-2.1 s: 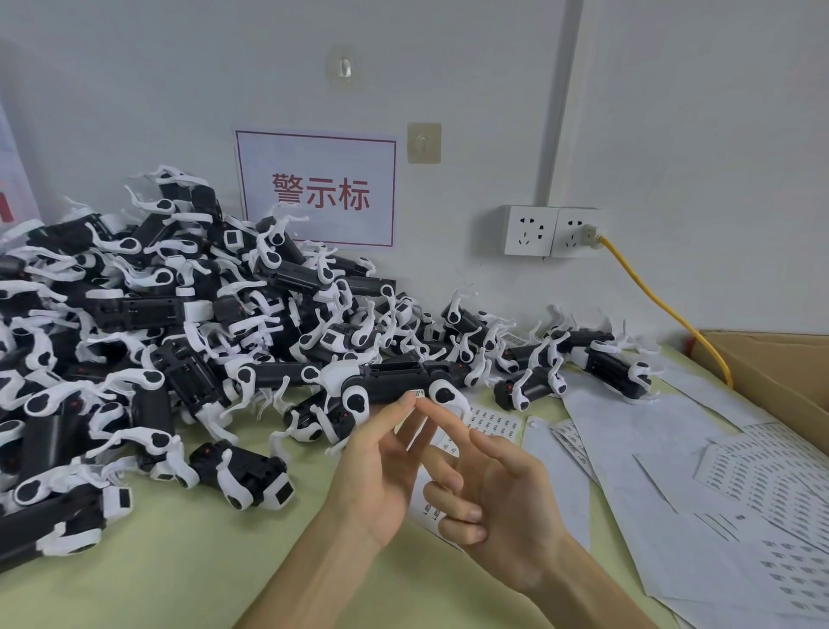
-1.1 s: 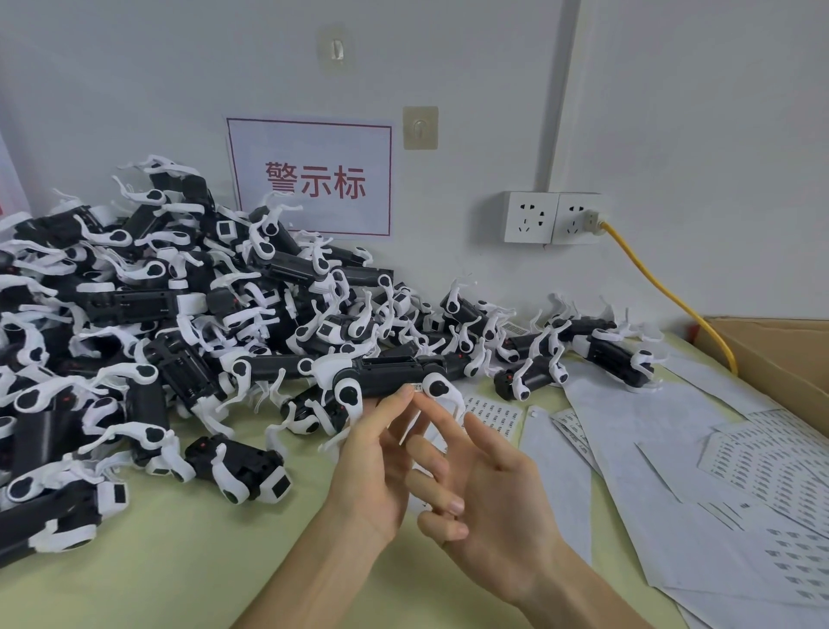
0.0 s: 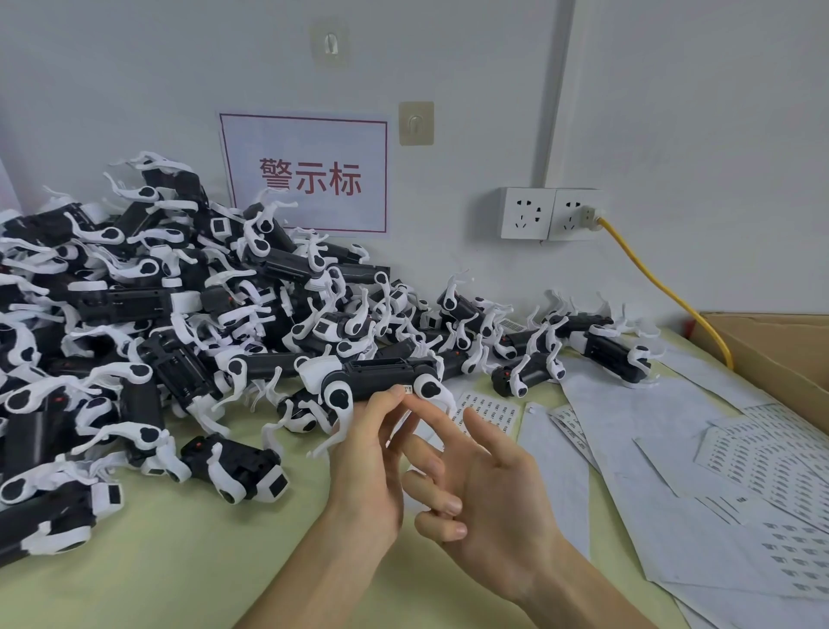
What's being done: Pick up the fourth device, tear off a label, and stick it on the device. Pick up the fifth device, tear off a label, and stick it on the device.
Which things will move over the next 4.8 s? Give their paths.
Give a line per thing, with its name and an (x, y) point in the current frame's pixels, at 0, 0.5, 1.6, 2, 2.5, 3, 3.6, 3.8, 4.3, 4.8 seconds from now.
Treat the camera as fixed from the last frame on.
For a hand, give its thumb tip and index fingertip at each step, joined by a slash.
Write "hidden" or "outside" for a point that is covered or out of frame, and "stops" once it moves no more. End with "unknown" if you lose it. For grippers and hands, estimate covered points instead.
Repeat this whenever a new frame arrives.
black and white robot dog toy: (376, 377) (365, 367) (402, 360) (418, 377) (409, 374) (425, 381) (782, 322) outside hidden hidden
black and white robot dog toy: hidden hidden (344, 439) (344, 439) (344, 439) (344, 439) (344, 439) (344, 439) (344, 439) (391, 453)
left hand: (406, 392)/(405, 405) (389, 377)/(386, 381) (413, 364)/(413, 406) (398, 363)/(450, 367) (414, 379)/(439, 377) (424, 391)/(447, 378) (454, 436)/(473, 427) (415, 404)/(442, 411) (413, 416)/(430, 417) (375, 395)/(390, 412)
right hand: (450, 412)/(396, 400) (445, 415)/(385, 391) (539, 377)/(500, 385) (490, 405)/(452, 376) (425, 444)/(437, 373) (429, 432)/(449, 373) (796, 376)/(793, 373) (672, 388)/(665, 377) (573, 387)/(561, 378) (477, 424)/(468, 407)

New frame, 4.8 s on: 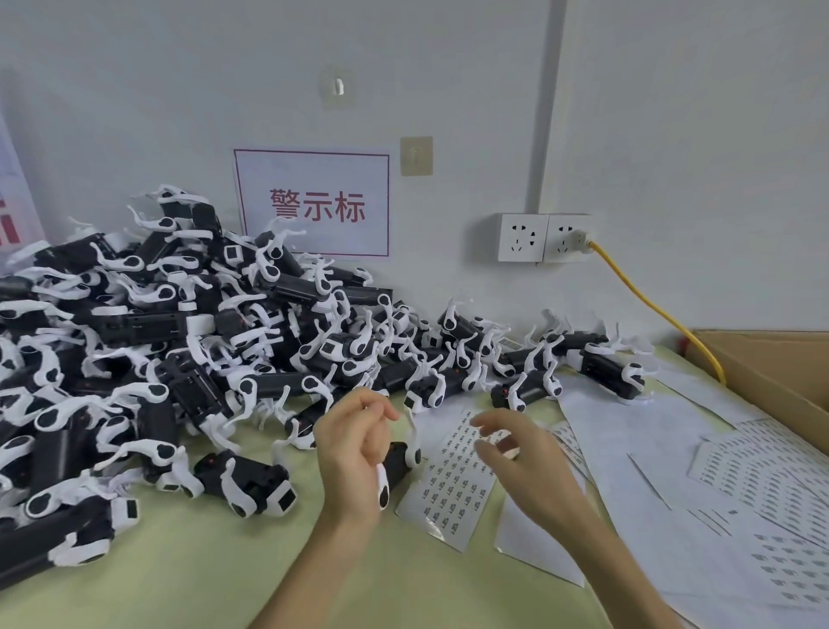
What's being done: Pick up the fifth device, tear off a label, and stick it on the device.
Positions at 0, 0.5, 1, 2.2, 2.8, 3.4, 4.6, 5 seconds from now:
black and white robot dog toy: (394, 467) (413, 475) (484, 406) (450, 416) (481, 433) (480, 446) (407, 408) (389, 401)
left hand: (379, 411)/(393, 427) (317, 390)/(338, 393) (461, 424)/(443, 372) (422, 399)/(429, 389) (458, 412)/(450, 389) (475, 440)/(487, 446) (395, 395)/(442, 439) (398, 390)/(423, 417)
right hand: (476, 440)/(467, 423) (441, 468)/(448, 389) (507, 394)/(490, 405) (470, 420)/(443, 410) (480, 407)/(455, 426) (481, 410)/(490, 438) (482, 423)/(463, 418) (424, 522)/(438, 453)

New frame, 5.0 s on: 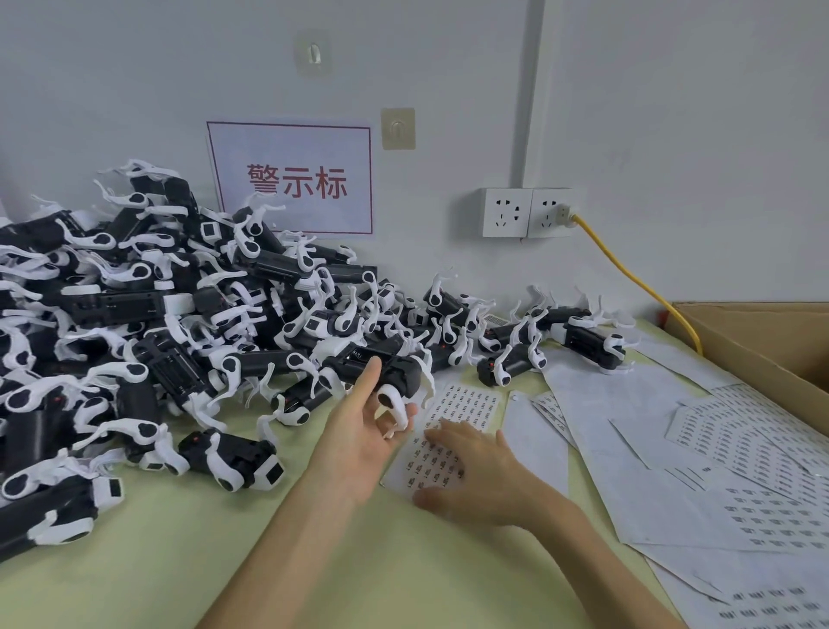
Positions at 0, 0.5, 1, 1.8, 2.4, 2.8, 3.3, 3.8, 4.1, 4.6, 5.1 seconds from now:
black and white robot dog toy: (376, 374) (385, 396) (383, 396) (385, 396) (381, 403) (384, 399) (358, 381) (363, 383) (365, 385) (359, 383) (359, 371)
white sheet of small labels: (447, 441) (452, 428) (445, 422) (444, 421) (438, 441) (444, 442) (440, 476) stops
tiny label sticker: hidden hidden hidden hidden hidden hidden (436, 407) (422, 422) (421, 423) (420, 423) hidden
left hand: (384, 360)/(409, 386) (374, 367)/(413, 406) (375, 371)/(412, 397) (376, 374)/(414, 395) (376, 373)/(404, 399) (373, 374)/(407, 406) (349, 351)/(388, 381) (356, 357)/(401, 385) (357, 357)/(407, 387) (344, 356)/(386, 377) (347, 353)/(393, 362)
right hand: (413, 490)/(426, 425) (418, 452)/(437, 399) (422, 437)/(428, 427) (438, 431)/(437, 436) (427, 446)/(426, 459) (442, 441)/(433, 456) (440, 403)/(441, 421) (425, 417)/(438, 436) (421, 420)/(435, 438) (422, 420)/(436, 436) (427, 420)/(423, 438)

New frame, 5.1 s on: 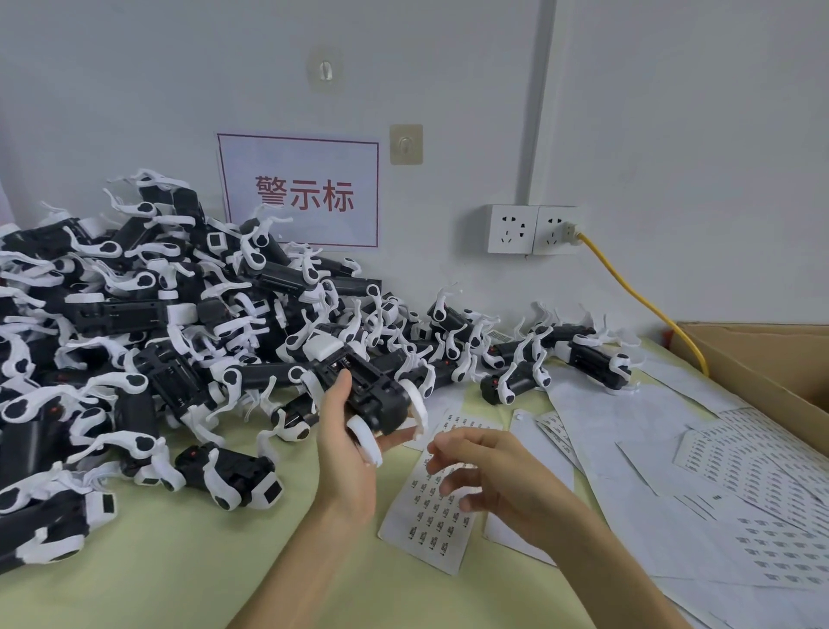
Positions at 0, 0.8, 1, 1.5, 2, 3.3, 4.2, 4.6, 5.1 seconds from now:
black and white robot dog toy: (363, 388) (399, 403) (400, 404) (397, 398) (406, 404) (421, 383) (462, 433) (420, 414) (428, 427)
tiny label sticker: hidden hidden hidden hidden hidden hidden hidden (470, 399) (448, 412)
left hand: (351, 369)/(398, 380) (401, 397)/(422, 395) (404, 403)/(422, 393) (402, 399)/(418, 387) (413, 402)/(426, 388) (412, 383)/(438, 384) (462, 441)/(475, 431) (431, 415)/(425, 400) (431, 431)/(429, 376)
right hand: (431, 440)/(426, 458) (442, 459)/(438, 452) (442, 459)/(437, 452) (446, 449)/(450, 449) (446, 450)/(445, 450) (441, 424)/(490, 350) (484, 403)/(496, 361) (488, 403)/(472, 407) (452, 412)/(451, 432)

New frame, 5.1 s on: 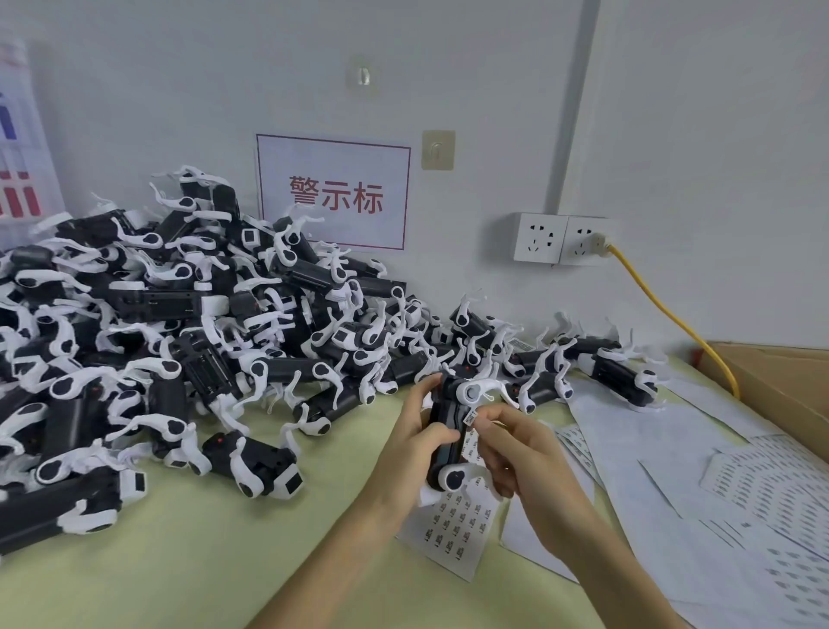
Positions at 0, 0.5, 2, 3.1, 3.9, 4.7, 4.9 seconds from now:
tiny label sticker: (470, 418) (474, 421) hidden hidden hidden (426, 396) hidden
left hand: (453, 435)/(453, 380) (461, 436)/(452, 378) (461, 438)/(455, 378) (473, 435)/(459, 381) (442, 396)/(455, 393) (433, 384)/(473, 403) (438, 392)/(466, 409)
right hand: (475, 418)/(473, 437) (479, 417)/(478, 439) (476, 417)/(478, 442) (472, 427)/(477, 450) (486, 413)/(483, 444) stops

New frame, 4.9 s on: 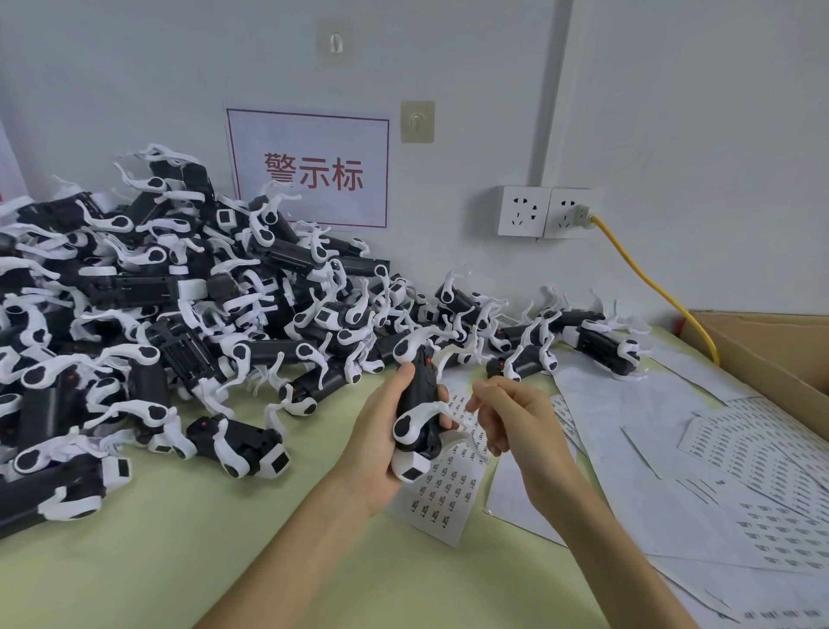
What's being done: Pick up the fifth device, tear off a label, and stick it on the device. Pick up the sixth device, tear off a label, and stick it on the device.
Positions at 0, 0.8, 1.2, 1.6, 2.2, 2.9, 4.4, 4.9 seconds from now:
black and white robot dog toy: (418, 409) (416, 412) (411, 414) (434, 450) (460, 460) outside hidden hidden
black and white robot dog toy: (237, 446) (237, 446) (237, 446) (237, 446) (237, 446) (237, 446) (248, 432) (403, 352)
left hand: (419, 366)/(449, 382) (423, 369)/(445, 394) (423, 373)/(441, 384) (460, 410)/(492, 423) (470, 423)/(498, 426) (420, 400)/(435, 397) (306, 392)/(314, 388) (435, 396)/(432, 419)
right hand: (475, 387)/(470, 416) (476, 389)/(471, 416) (481, 389)/(474, 412) (484, 372)/(455, 388) (497, 399)/(477, 416) (718, 369)/(676, 340) (523, 392)/(506, 401) (520, 362)/(498, 356)

